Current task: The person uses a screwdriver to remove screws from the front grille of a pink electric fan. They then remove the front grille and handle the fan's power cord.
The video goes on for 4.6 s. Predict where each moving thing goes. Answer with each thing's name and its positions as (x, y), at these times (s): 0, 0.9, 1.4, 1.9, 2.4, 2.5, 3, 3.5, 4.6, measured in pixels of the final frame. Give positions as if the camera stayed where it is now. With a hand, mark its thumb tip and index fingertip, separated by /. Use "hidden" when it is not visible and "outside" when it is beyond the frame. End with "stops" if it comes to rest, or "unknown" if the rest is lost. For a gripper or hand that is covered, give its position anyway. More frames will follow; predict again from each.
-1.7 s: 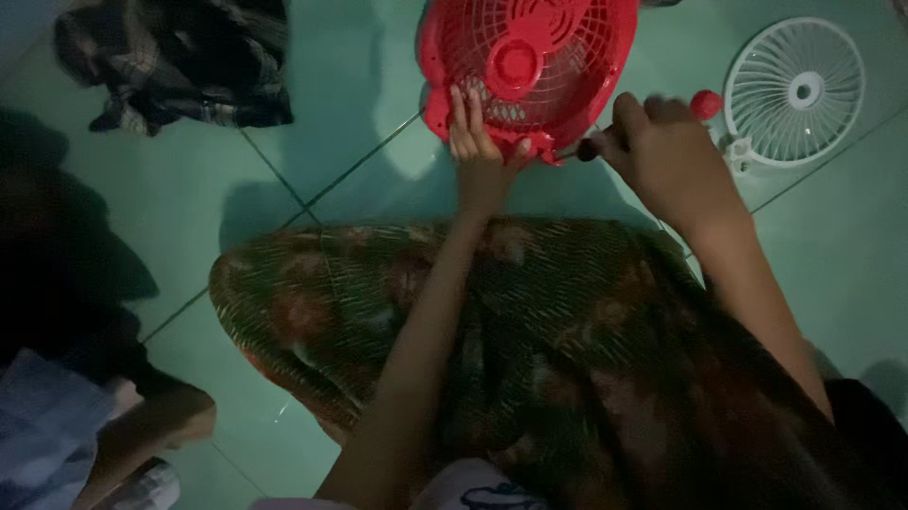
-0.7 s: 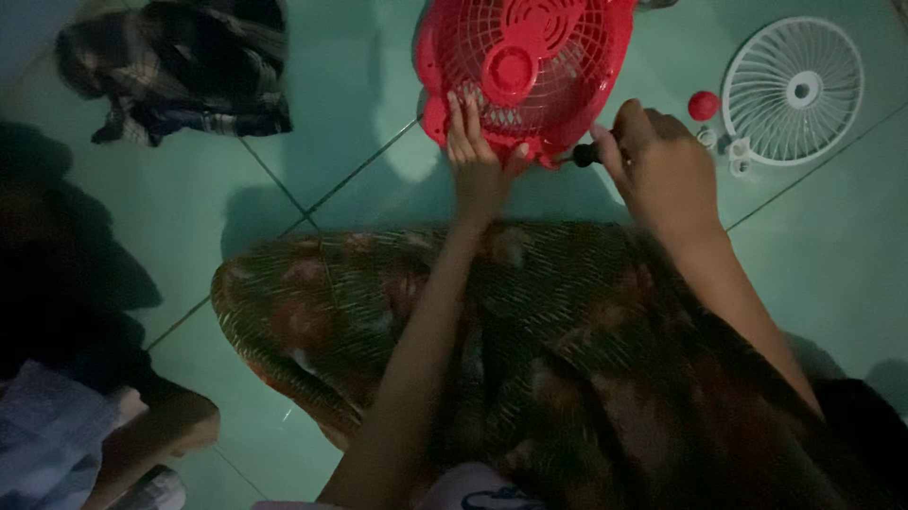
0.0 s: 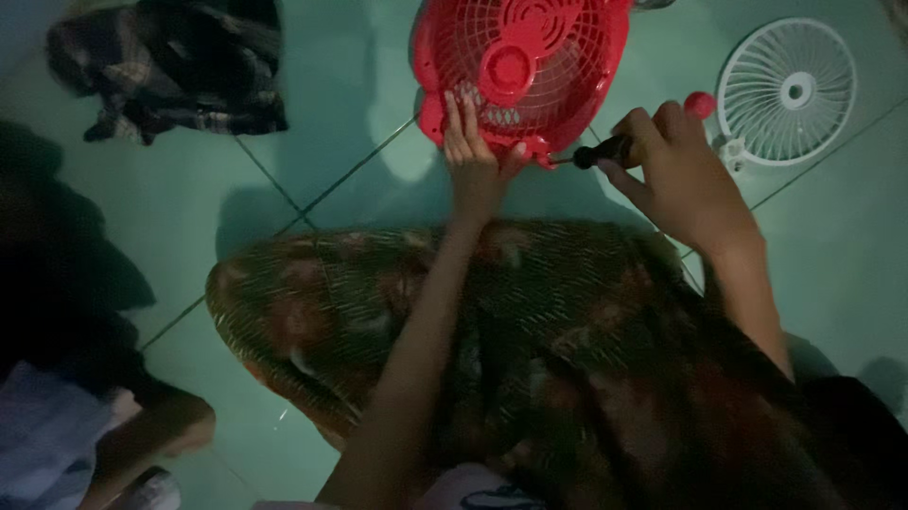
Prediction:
black and yellow screwdriver: (594, 153) (593, 156) (596, 156) (597, 158) (595, 157) (597, 157) (601, 152) (604, 174) (626, 170)
left hand: (528, 147)/(465, 97) (525, 147)/(462, 96) (525, 142)/(463, 94) (527, 144)/(464, 94) (528, 145)/(467, 95) (528, 144)/(466, 94) (534, 146)/(464, 91) (586, 11)/outside (584, 39)/outside
right hand: (603, 167)/(620, 143) (600, 142)/(624, 126) (608, 147)/(631, 140) (605, 154)/(626, 140) (596, 167)/(607, 137) (595, 172)/(602, 141) (614, 137)/(628, 127) (624, 137)/(643, 139) (619, 168)/(644, 147)

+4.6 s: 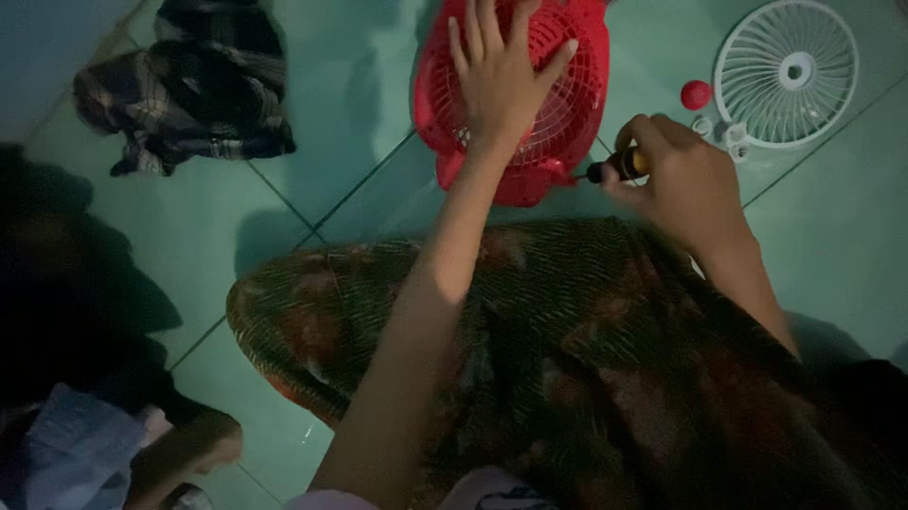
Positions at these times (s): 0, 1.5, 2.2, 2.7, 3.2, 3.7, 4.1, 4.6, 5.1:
left hand: (569, 50)/outside (571, 32)/outside (571, 35)/outside (572, 29)/outside (573, 25)/outside (577, 28)/outside (575, 36)/outside (572, 32)/outside (568, 32)/outside
right hand: (605, 168)/(628, 146) (603, 169)/(635, 139) (602, 176)/(616, 144) (608, 161)/(639, 150) (599, 194)/(600, 176) (624, 169)/(659, 145) (622, 173)/(664, 120) (621, 163)/(660, 152) (625, 152)/(664, 140)

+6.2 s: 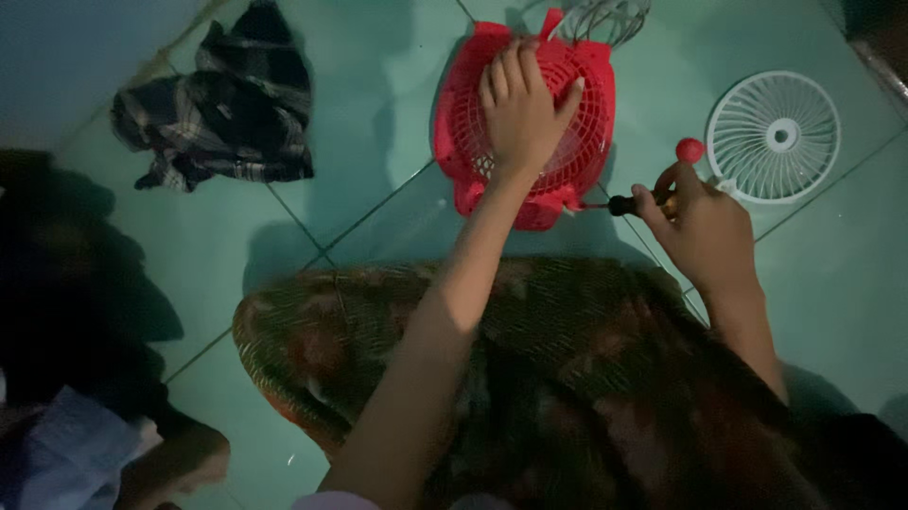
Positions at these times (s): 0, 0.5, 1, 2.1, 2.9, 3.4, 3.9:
pink-red electric fan: (525, 125) (523, 124) (517, 138) (511, 158) stops
black and yellow screwdriver: (627, 205) (628, 205) (623, 214) (618, 232) stops
left hand: (580, 79)/(531, 39) (580, 110)/(575, 67) (574, 134)/(564, 89) (569, 164)/(537, 112) (570, 163)/(536, 111) (569, 160)/(532, 111) (568, 160)/(528, 102)
right hand: (635, 193)/(664, 195) (640, 194)/(663, 194) (622, 222)/(644, 197) (617, 230)/(650, 219) (622, 216)/(656, 219) (617, 224)/(656, 209) (633, 220)/(666, 215)

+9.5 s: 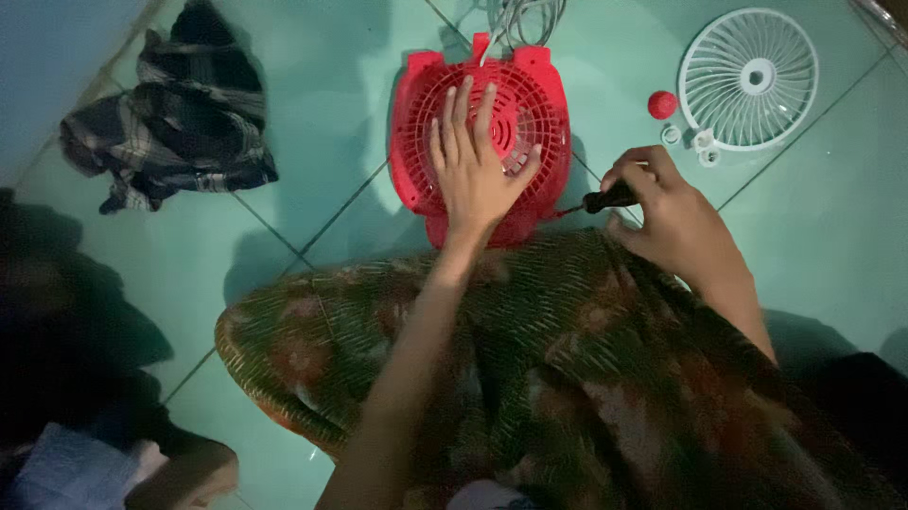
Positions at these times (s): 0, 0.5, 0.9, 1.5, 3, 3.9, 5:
black and yellow screwdriver: (600, 200) (603, 212) (598, 208) (618, 208) (635, 189) (641, 192) (649, 200)
left hand: (535, 143)/(484, 90) (532, 148)/(488, 96) (531, 149)/(491, 99) (530, 147)/(489, 100) (547, 201)/(543, 164) (542, 197)/(550, 182) (539, 194)/(541, 182)
right hand: (611, 222)/(608, 187) (601, 216)/(632, 168) (604, 211)/(632, 187) (630, 222)/(644, 183) (695, 194)/(680, 178) (699, 193)/(687, 177) (707, 197)/(703, 184)

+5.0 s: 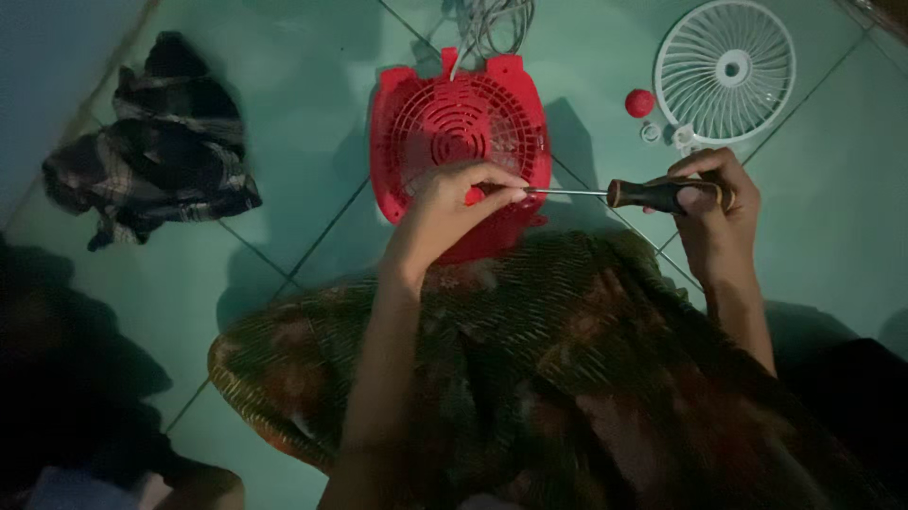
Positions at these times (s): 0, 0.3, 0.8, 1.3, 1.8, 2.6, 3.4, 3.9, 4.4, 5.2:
small metal screw: (529, 190) (536, 181) (553, 172) (627, 186) (622, 194) hidden hidden hidden hidden hidden
left hand: (519, 195)/(520, 182) (526, 187)/(528, 175) (547, 172)/(539, 162) (621, 188)/(622, 176) (617, 194)/(609, 189) (617, 143)/(616, 139) (617, 140)/(621, 136) (512, 145)/(469, 98) (529, 150)/(431, 109) (499, 148)/(433, 81)
right hand: (689, 188)/(686, 175) (678, 188)/(660, 195) (663, 216)/(666, 220) (640, 198)/(626, 195) (630, 198)/(620, 199) (726, 107)/(731, 102) (746, 102)/(747, 92) (649, 178)/(647, 171) (651, 167)/(663, 170) (621, 157)/(613, 155)

